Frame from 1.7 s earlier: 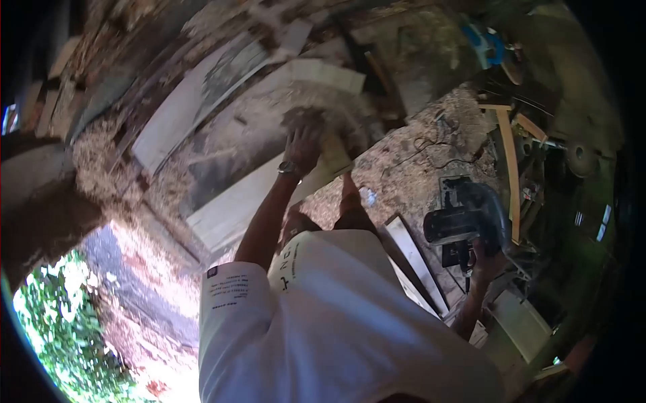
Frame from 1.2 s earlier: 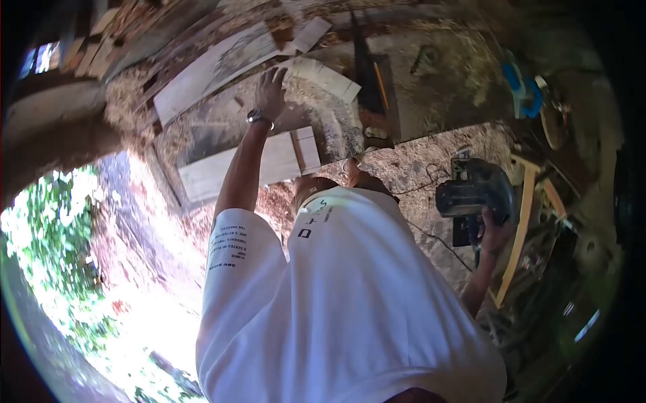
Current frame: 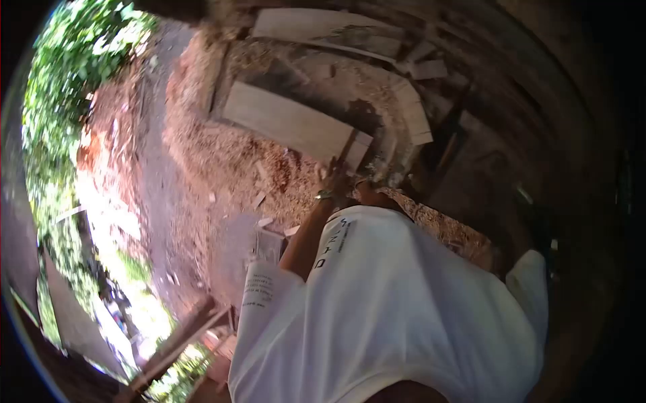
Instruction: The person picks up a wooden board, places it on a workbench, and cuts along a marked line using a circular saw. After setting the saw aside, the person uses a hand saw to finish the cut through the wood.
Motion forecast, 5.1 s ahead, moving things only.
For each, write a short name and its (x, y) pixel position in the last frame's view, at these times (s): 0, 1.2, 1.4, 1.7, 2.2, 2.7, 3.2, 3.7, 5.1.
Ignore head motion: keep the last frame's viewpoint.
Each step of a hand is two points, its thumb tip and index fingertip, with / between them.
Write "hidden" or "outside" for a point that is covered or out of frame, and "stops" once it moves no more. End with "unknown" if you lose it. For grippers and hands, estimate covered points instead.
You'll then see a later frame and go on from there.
pale wooden board with a grooved end: (296, 125) (299, 130) (302, 131) (306, 128) (306, 128) (299, 107) (291, 98) (296, 97) (299, 92)
hand saw with wooden handle: (439, 146) (431, 159) (429, 157) (412, 182) (366, 216) (347, 162) (322, 178) (312, 176) (314, 182)
left hand: (351, 186)/(347, 164) (290, 125)/(304, 94) (288, 126)/(304, 94) (290, 125)/(304, 94) (291, 125)/(294, 113) (286, 117)/(296, 92) (324, 148)/(336, 128) (326, 144)/(328, 126) (333, 136)/(335, 117)
right hand: (500, 204)/(506, 189) (404, 188)/(410, 175) (410, 175)/(416, 166) (388, 197)/(386, 201) (325, 243)/(319, 252) (313, 214)/(312, 216) (293, 209)/(295, 208) (284, 203)/(286, 203) (285, 209)/(288, 208)

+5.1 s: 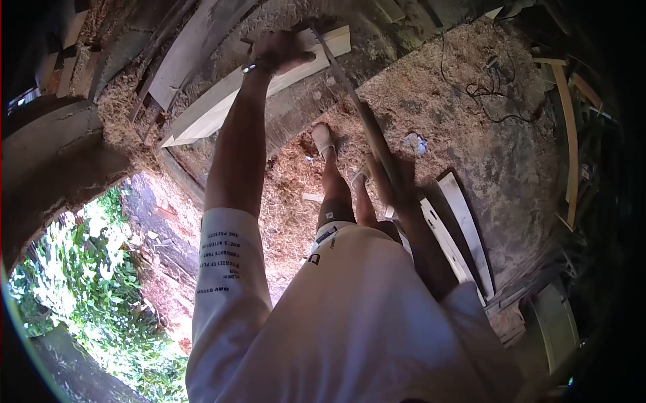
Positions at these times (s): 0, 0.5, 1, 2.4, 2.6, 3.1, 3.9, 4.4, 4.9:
pale wooden board with a grooved end: (247, 89) (265, 80) (273, 79) (278, 78) (276, 81) (277, 79) (276, 83) (275, 69) (274, 73)
hand saw with wooden handle: (355, 101) (349, 87) (341, 71) (349, 75) (341, 42) (358, 94) (325, 35) (367, 126) (357, 75)
left hand: (312, 59)/(292, 48) (311, 61)/(294, 44) (313, 59)/(299, 38) (316, 58)/(302, 40) (311, 59)/(299, 43) (313, 62)/(292, 48) (311, 60)/(297, 40) (310, 45)/(292, 31) (306, 48)/(292, 24)
right hand: (369, 161)/(370, 156) (355, 132)/(355, 119) (353, 129)/(352, 95) (363, 134)/(365, 106) (345, 90)/(344, 47) (370, 142)/(370, 111) (335, 88)/(330, 51) (405, 221)/(406, 188) (368, 130)/(364, 87)

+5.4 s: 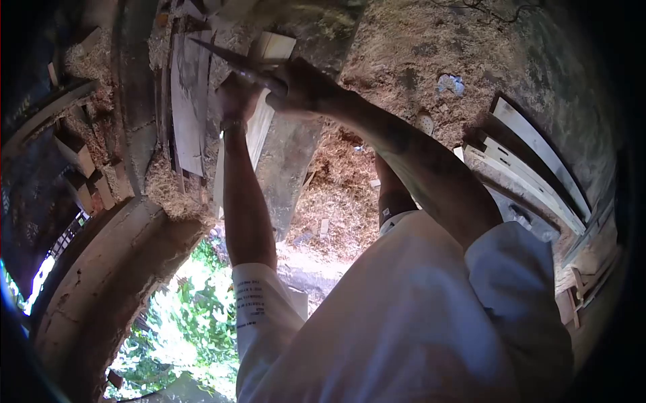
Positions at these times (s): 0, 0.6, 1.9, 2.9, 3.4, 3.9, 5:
pale wooden board with a grooved end: (254, 121) (246, 110) (258, 124) (254, 126) (239, 149) (257, 128) (251, 120)
hand saw with wooden handle: (242, 64) (344, 116) (260, 73) (271, 47) (298, 57) (288, 55) (343, 75)
left hand: (269, 80)/(247, 73) (257, 74)/(242, 63) (276, 83)/(255, 77) (274, 80)/(253, 76) (282, 92)/(263, 82) (283, 87)/(259, 81) (267, 80)/(245, 78)
right hand: (282, 93)/(251, 64) (419, 193)/(421, 187) (300, 105)/(272, 79) (324, 46)/(339, 69) (357, 55)/(369, 78) (333, 48)/(348, 68) (444, 93)/(451, 124)

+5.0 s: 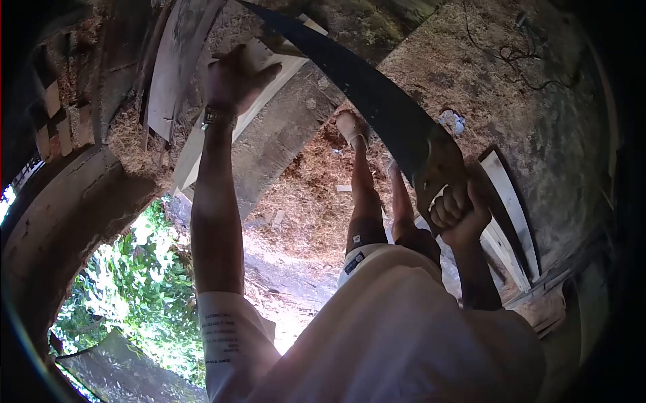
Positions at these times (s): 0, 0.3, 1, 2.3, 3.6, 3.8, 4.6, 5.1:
pale wooden board with a grooved end: (242, 111) (241, 117) (206, 136) (229, 159) (221, 142) (218, 142) (218, 133) (212, 126)
hand saw with wooden handle: (373, 99) (310, 50) (447, 15) (419, 121) (261, 82) (332, 126) (341, 121) (341, 138)
left hand: (279, 67)/(252, 55) (281, 68)/(257, 56) (263, 79)/(233, 50) (274, 135)/(260, 92) (281, 81)/(254, 70) (277, 78)/(250, 66) (268, 66)/(243, 56) (267, 65)/(242, 54)
right hand: (474, 171)/(465, 203) (380, 72)/(383, 108) (536, 175)/(523, 196) (458, 267)/(469, 268) (310, 144)/(326, 151) (384, 228)/(396, 216) (379, 213)/(395, 213) (374, 231)/(384, 225)

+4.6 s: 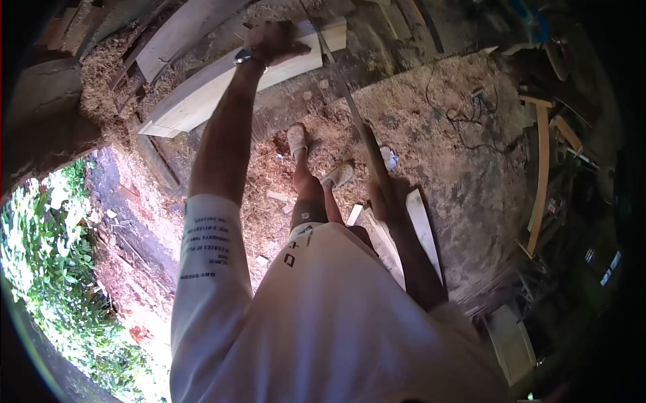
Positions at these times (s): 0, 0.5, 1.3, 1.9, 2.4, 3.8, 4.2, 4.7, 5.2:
pale wooden board with a grooved end: (232, 83) (234, 74) (256, 69) (267, 75) (254, 85) (186, 76) (236, 116) (221, 100) (214, 106)
hand saw with wooden handle: (351, 106) (356, 113) (360, 137) (372, 101) (366, 66) (480, 188) (459, 167) (415, 114) (353, 98)
left hand: (307, 51)/(287, 36) (307, 50)/(289, 34) (310, 55)/(290, 37) (301, 57)/(289, 41) (316, 69)/(297, 50) (155, 23)/(143, 37) (169, 143)/(185, 131) (179, 121)/(171, 134) (272, 83)/(252, 58)
right hand: (361, 176)/(369, 181) (361, 184)/(368, 180) (389, 221)/(382, 214) (376, 176)/(388, 143) (393, 118)/(394, 136) (481, 261)/(471, 268) (475, 238)/(465, 245) (458, 224)/(450, 226) (376, 187)/(377, 182)

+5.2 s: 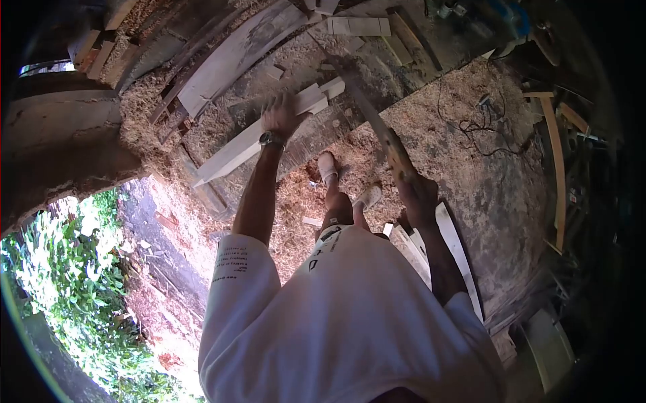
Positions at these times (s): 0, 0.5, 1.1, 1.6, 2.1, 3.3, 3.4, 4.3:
pale wooden board with a grooved end: (262, 134) (261, 134) (263, 131) (261, 129) (259, 127) (271, 121) stops
hand saw with wooden handle: (373, 119) (362, 138) (369, 151) (365, 149) (364, 145) (339, 98) (336, 96) (357, 130)
left hand: (308, 114)/(291, 94) (317, 104)/(303, 86) (315, 103)/(301, 88) (314, 99)/(299, 87) (313, 96)/(298, 84) (316, 100)/(304, 83) (312, 95)/(299, 79) (324, 103)/(311, 90)
right hand: (399, 182)/(399, 179) (391, 208)/(394, 204) (399, 216)/(398, 212) (370, 185)/(378, 154) (392, 210)/(392, 198) (347, 139)/(345, 119) (340, 128)/(338, 109) (370, 185)/(369, 155)

